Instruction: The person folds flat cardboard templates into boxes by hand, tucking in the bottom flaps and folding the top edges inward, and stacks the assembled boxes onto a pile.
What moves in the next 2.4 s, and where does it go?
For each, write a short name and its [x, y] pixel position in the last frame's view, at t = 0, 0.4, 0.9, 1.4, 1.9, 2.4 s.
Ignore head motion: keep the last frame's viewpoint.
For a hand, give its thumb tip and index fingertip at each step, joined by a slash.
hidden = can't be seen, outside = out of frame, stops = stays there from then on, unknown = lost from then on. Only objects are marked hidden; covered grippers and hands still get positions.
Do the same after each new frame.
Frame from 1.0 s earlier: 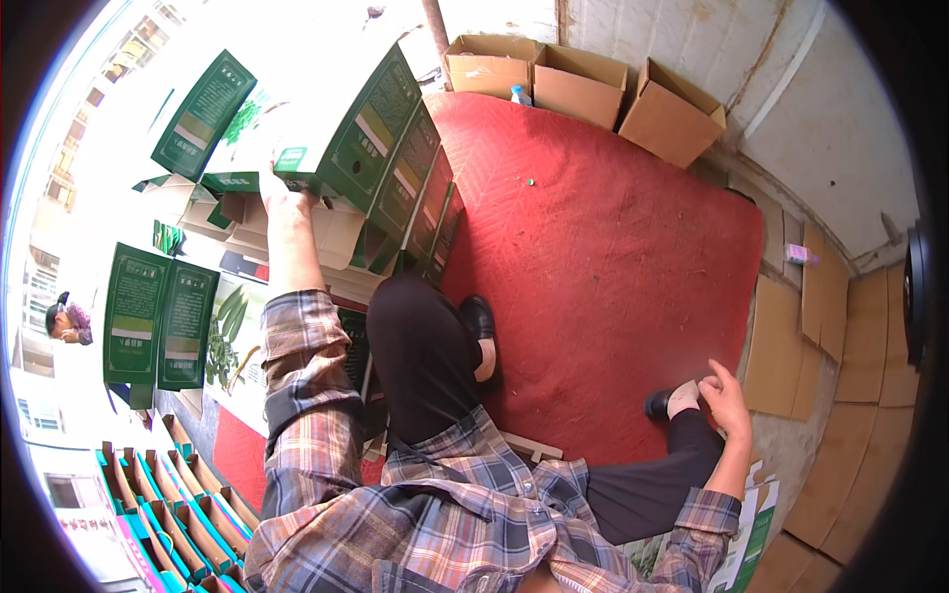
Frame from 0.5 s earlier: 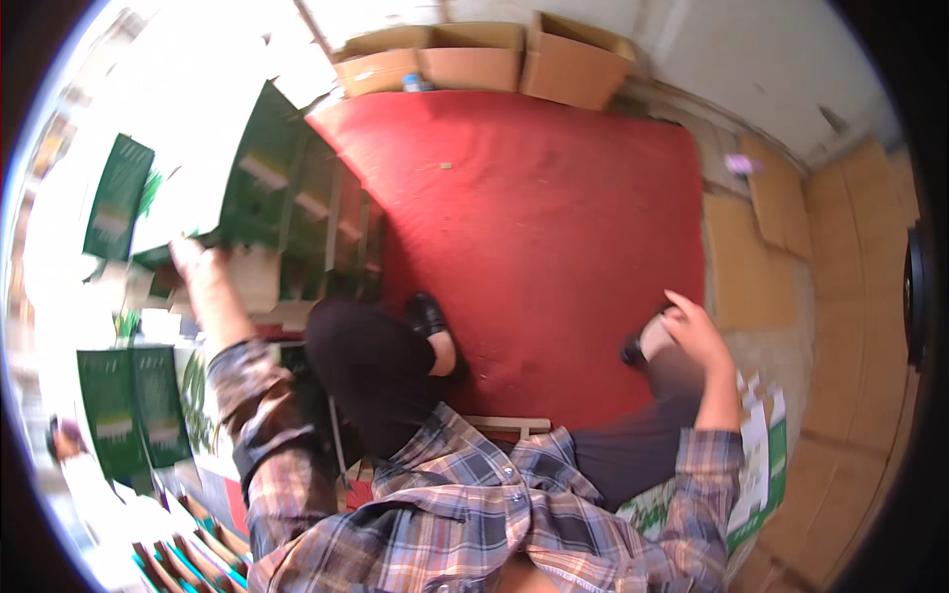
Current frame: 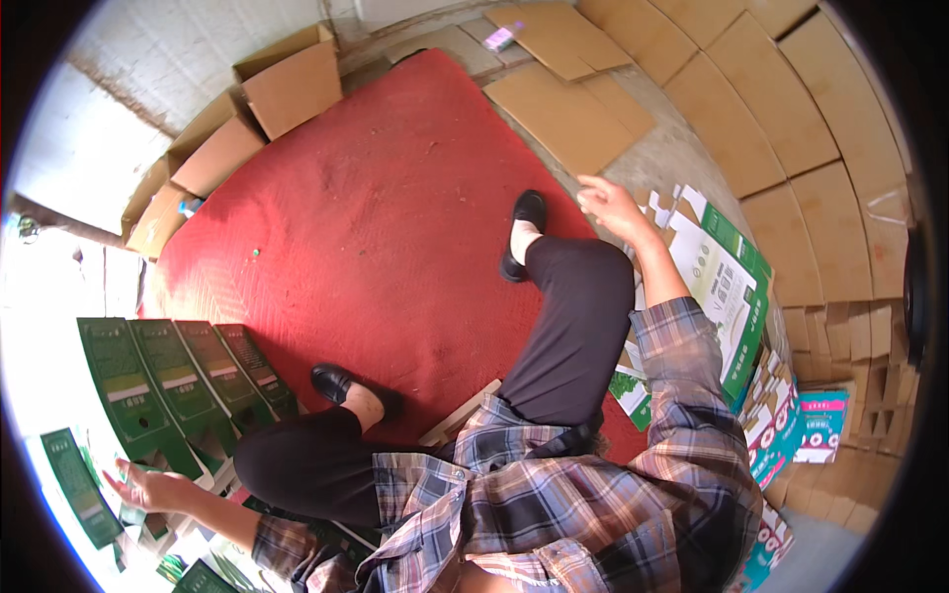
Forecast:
flat green and white box template: [712, 294] [712, 294] [710, 295] [718, 282] [686, 189] [407, 222]
left hand: [119, 454]/[111, 460] [284, 328]/[277, 308] [308, 328]/[301, 307] [307, 332]/[301, 310] [309, 331]/[299, 306] [257, 309]/[228, 287]
right hand: [577, 194]/[578, 176] [656, 312]/[650, 314] [681, 321]/[669, 320] [705, 307]/[698, 301] [719, 233]/[708, 229] [579, 160]/[557, 164]

